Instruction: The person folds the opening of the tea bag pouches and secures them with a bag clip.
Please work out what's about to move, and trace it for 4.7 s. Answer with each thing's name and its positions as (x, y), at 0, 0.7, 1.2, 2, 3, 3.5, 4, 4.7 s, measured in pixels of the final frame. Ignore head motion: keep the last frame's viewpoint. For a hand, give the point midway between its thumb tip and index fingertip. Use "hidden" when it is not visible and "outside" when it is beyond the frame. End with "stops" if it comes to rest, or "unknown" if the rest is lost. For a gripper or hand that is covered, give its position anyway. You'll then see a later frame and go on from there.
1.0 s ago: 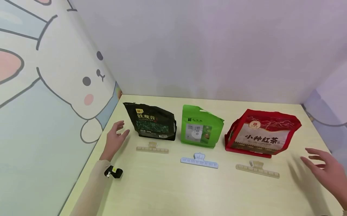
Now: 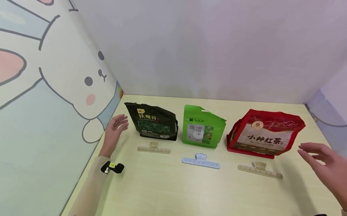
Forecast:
left hand: (123, 119) (124, 115) (124, 112) (126, 108) (130, 101) (138, 101) (145, 103) (155, 106)
right hand: (304, 150) (288, 146) (277, 142) (252, 136) (227, 127) (217, 123) (207, 121) (191, 121)

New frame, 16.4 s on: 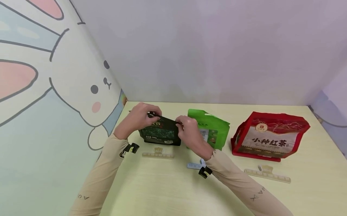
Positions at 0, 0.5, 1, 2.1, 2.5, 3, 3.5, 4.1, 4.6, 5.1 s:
right hand: (175, 124) (178, 127) (177, 131) (166, 142) (161, 146) (158, 149) stops

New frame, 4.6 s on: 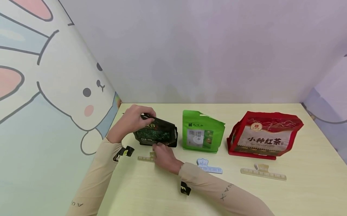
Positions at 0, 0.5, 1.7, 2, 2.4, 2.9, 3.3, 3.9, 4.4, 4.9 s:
beige bag clip: (152, 158) (152, 159) (152, 159) (152, 159) (153, 158) (155, 154) (157, 152) (159, 149) (159, 147) (162, 145)
right hand: (154, 156) (153, 154) (149, 158) (148, 157) (150, 157) (152, 153) (155, 151) (160, 150) (161, 147) (164, 145)

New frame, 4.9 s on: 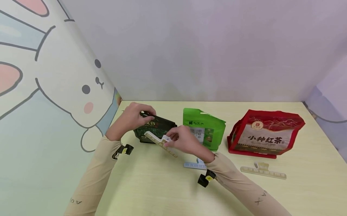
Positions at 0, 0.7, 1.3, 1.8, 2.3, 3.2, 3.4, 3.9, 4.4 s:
beige bag clip: (162, 143) (167, 136) (170, 125) (168, 119) (166, 116) (163, 117) stops
left hand: (154, 118) (154, 118) (153, 118) (152, 118) (151, 119) (150, 119) (150, 119) (150, 118) (141, 116)
right hand: (164, 143) (170, 137) (173, 127) (172, 122) (170, 119) (168, 119) (166, 118) (163, 118) (163, 118)

